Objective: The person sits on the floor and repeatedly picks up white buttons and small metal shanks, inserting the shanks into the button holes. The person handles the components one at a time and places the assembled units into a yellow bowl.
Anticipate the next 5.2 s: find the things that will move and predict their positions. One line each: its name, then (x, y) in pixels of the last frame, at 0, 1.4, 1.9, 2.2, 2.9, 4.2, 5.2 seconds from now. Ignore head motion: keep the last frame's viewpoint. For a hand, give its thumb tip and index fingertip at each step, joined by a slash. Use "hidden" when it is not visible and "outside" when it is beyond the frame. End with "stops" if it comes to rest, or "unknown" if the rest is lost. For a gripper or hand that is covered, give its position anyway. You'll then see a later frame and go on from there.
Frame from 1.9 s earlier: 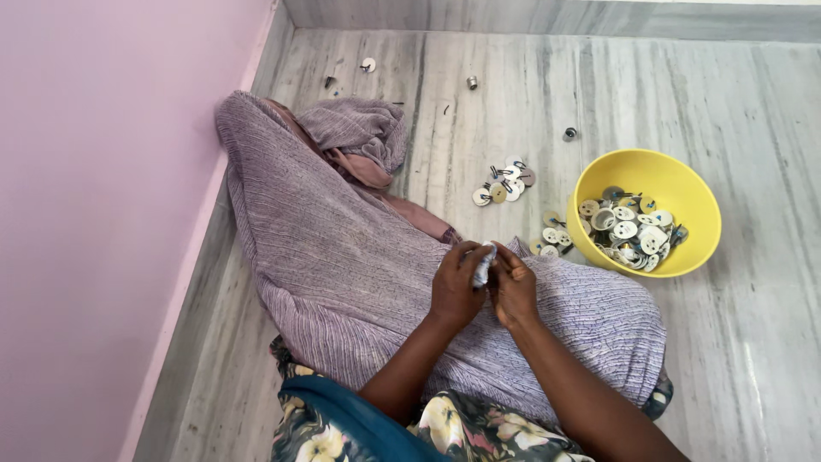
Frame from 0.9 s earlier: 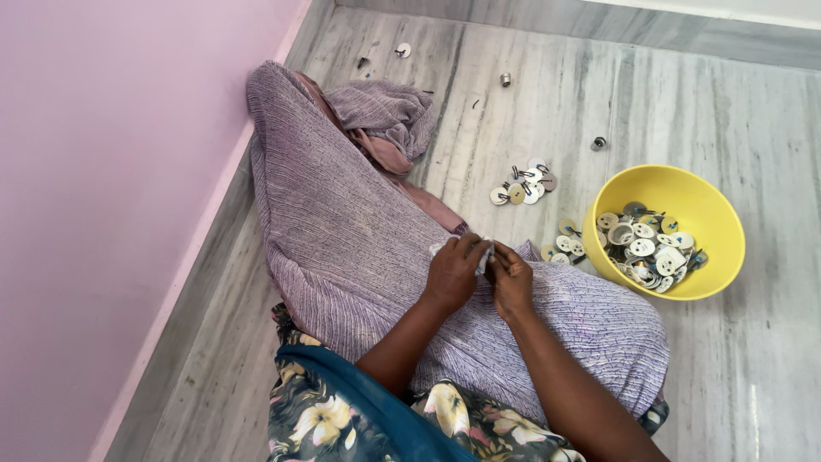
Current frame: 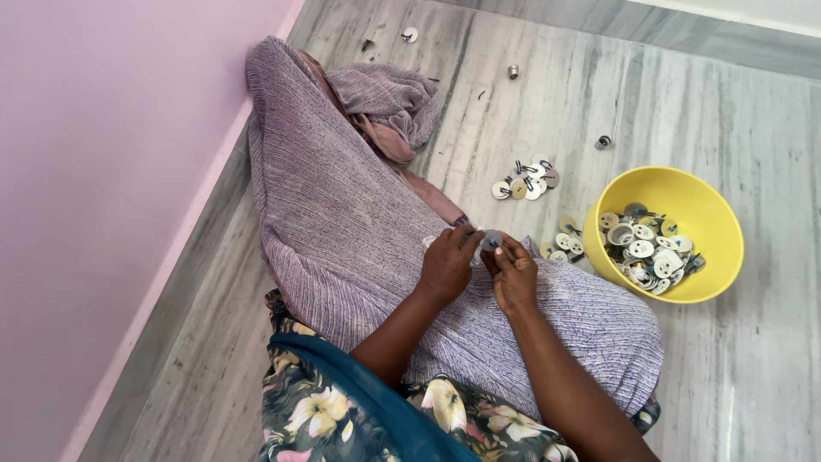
small glue tube: (473, 254) (478, 259) (483, 256) (487, 257) (477, 248) (441, 243) (438, 243)
bunch of white button discs: (564, 244) (564, 244) (564, 244) (564, 244) (564, 244) (572, 242) (522, 201)
left hand: (462, 258)/(479, 233) (466, 263)/(485, 238) (472, 259)/(487, 236) (473, 259)/(490, 236) (464, 251)/(480, 226) (436, 255)/(448, 226) (437, 254)/(444, 228)
right hand: (497, 250)/(498, 236) (497, 249)/(498, 235) (489, 252)/(490, 237) (490, 252)/(490, 234) (488, 250)/(487, 236) (542, 236)/(584, 251) (515, 236)/(514, 214)

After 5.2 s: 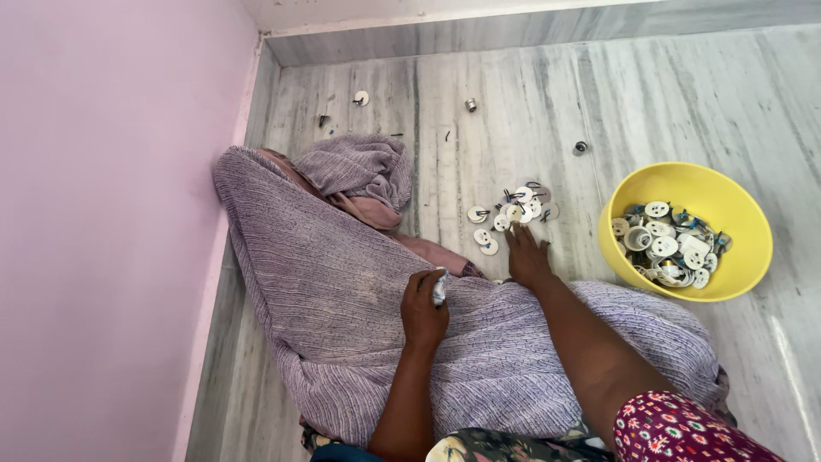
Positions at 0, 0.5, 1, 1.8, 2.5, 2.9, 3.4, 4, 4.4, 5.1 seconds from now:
small glue tube: (440, 289) (446, 292) (481, 306) (471, 291) (463, 291) (475, 298) (476, 298) (480, 301) (479, 299) (484, 305)
white button disc with shank: hidden (515, 241) (490, 282) (489, 279) (485, 281) (484, 280) (482, 276) (483, 277) (484, 275) (487, 267)
left hand: (442, 298)/(442, 272) (447, 304)/(449, 276) (477, 313)/(482, 283) (481, 289)/(474, 270) (472, 289)/(468, 274) (477, 307)/(477, 279) (470, 301)/(475, 276) (475, 307)/(483, 279) (473, 303)/(480, 278) (474, 312)/(484, 283)
right hand: (514, 251)/(506, 230) (514, 241)/(519, 234) (498, 287)/(493, 276) (497, 280)/(492, 272) (485, 287)/(487, 277) (483, 290)/(480, 273) (486, 284)/(482, 272) (486, 284)/(481, 271) (488, 283)/(484, 270) (494, 275)/(492, 265)

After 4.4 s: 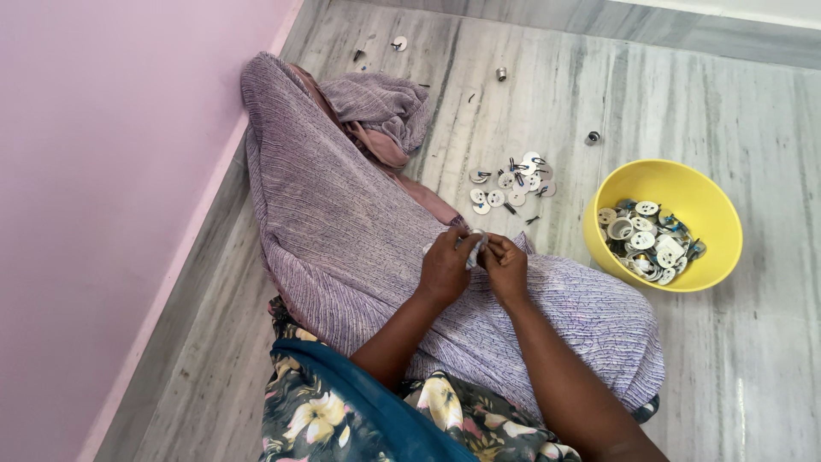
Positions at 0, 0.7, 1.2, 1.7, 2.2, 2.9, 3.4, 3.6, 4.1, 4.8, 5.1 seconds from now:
small glue tube: (472, 255) (475, 262) (473, 258) (464, 250) (462, 250) (439, 248) (436, 251) (437, 253) (448, 248) (469, 260) (470, 266)
white button disc with shank: (481, 239) (486, 232) (484, 234) (480, 236) (481, 237) (692, 227) stops
white button disc with shank: (496, 198) (496, 198) (496, 198) (496, 198) (496, 198) (496, 198) (493, 211) (495, 213) (474, 253) (484, 247) (486, 241)
left hand: (465, 259)/(478, 235) (463, 267)/(481, 240) (462, 266)/(478, 240) (454, 255)/(469, 227) (452, 252)/(466, 227) (434, 258)/(443, 230) (433, 263)/(441, 233) (435, 263)/(442, 234) (459, 249)/(460, 230) (464, 267)/(478, 241) (469, 275)/(479, 245)
right hand: (483, 247)/(482, 236) (491, 241)/(491, 232) (489, 242)/(489, 233) (485, 245)/(484, 235) (488, 243)/(488, 232) (484, 220)/(491, 206) (487, 222)/(490, 210) (485, 221)/(490, 212) (478, 258)/(481, 247) (488, 256)/(489, 237) (489, 252)/(491, 233)

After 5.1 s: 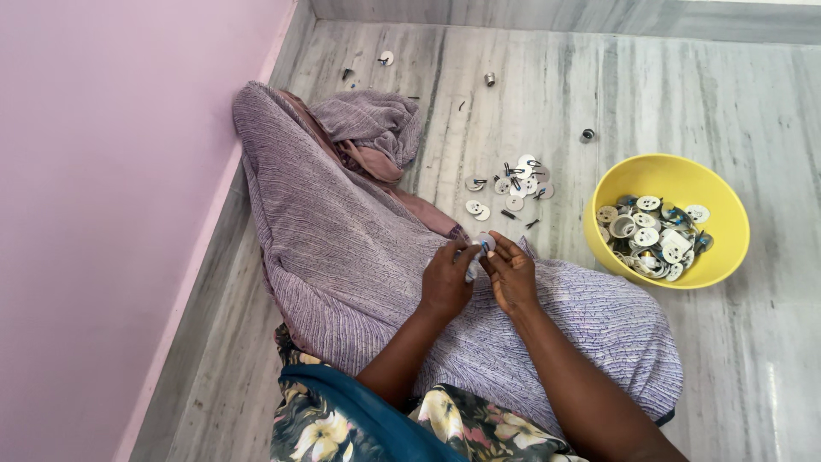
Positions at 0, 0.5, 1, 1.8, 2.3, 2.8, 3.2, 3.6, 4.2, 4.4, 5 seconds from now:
small glue tube: (471, 268) (465, 258) (473, 261) (474, 262) (478, 263) (476, 261) (472, 262) (478, 268) (467, 258) (452, 249) (443, 253)
white button disc with shank: (484, 243) (477, 248) (479, 246) (477, 244) (481, 245) (480, 243) (484, 239) (486, 237) (480, 247) (478, 248) (469, 253)
left hand: (470, 277)/(478, 247) (459, 266)/(467, 238) (465, 267)/(477, 242) (465, 270)/(477, 244) (466, 266)/(483, 243) (465, 269)/(479, 243) (464, 269)/(474, 239) (466, 270)/(482, 244) (459, 269)/(470, 238) (461, 250)/(458, 231) (460, 248)/(454, 244)
right hand: (489, 253)/(490, 234) (481, 259)/(479, 241) (478, 258)/(476, 237) (480, 257)/(477, 237) (483, 256)/(478, 235) (484, 255)/(480, 235) (488, 249)/(488, 233) (493, 246)/(492, 229) (479, 257)/(482, 235) (483, 254)/(486, 240) (469, 266)/(469, 239)

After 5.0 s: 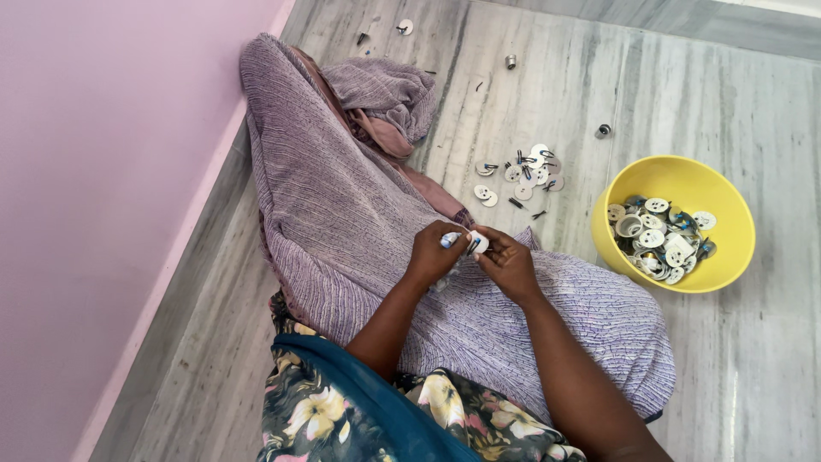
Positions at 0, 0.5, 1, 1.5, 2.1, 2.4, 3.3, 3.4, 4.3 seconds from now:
small glue tube: (450, 240) (456, 243) (459, 234) (465, 245) (447, 238) (437, 243) (471, 258) (479, 265) (470, 250)
white button disc with shank: (477, 243) (485, 242) (480, 241) (480, 236) (679, 212) stops
white button disc with shank: (482, 191) (482, 191) (482, 191) (482, 191) (482, 191) (482, 191) (484, 236) (489, 241) (495, 241)
left hand: (469, 237)/(462, 232) (472, 242)/(469, 236) (465, 241)/(467, 218) (464, 250)/(473, 225) (453, 240)/(454, 222) (443, 245)/(445, 229) (473, 264)/(481, 241) (474, 273)/(489, 248) (462, 255)/(477, 232)
right hand: (475, 256)/(478, 228) (481, 242)/(482, 233) (488, 243)/(486, 238) (488, 242)/(486, 237) (542, 210)/(540, 207) (467, 220)/(464, 200) (491, 243)/(492, 228) (496, 248)/(496, 233) (502, 245)/(504, 233)

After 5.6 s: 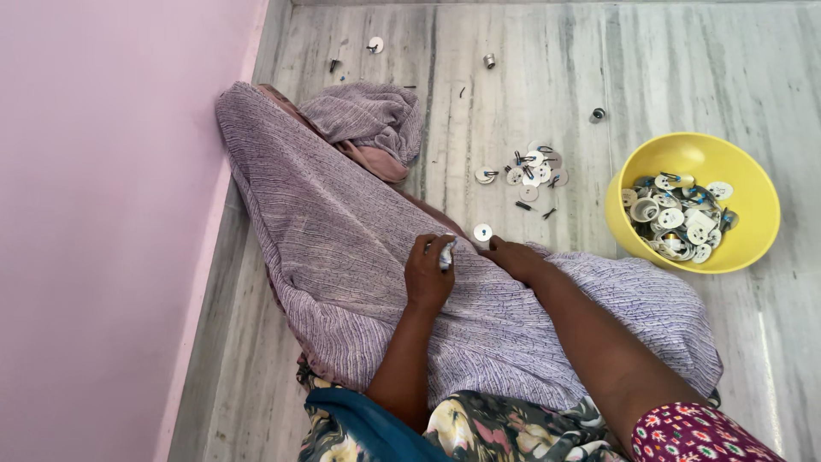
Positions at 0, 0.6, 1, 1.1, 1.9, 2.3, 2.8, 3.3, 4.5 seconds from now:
small glue tube: (446, 254) (444, 257) (446, 256) (446, 257) (483, 260) (492, 265) (497, 269) (487, 262) (495, 267)
white button disc with shank: (482, 232) (527, 205) stops
white button disc with shank: hidden (485, 225) (485, 225) (490, 224) (495, 248) (502, 247) (498, 246) (494, 247) (505, 241)
left hand: (450, 264)/(451, 239) (449, 261)/(450, 242) (453, 257)/(451, 242) (453, 258)/(451, 242) (484, 267)/(488, 239) (486, 275)/(496, 245) (486, 279)/(503, 248) (480, 268)/(489, 240) (481, 273)/(497, 246)
right hand: (486, 252)/(489, 247) (486, 271)/(479, 268) (500, 231)/(488, 222) (491, 227)/(485, 212) (497, 253)/(494, 240) (506, 254)/(505, 242) (503, 251)/(501, 238) (499, 254)/(499, 239) (508, 245)/(507, 229)

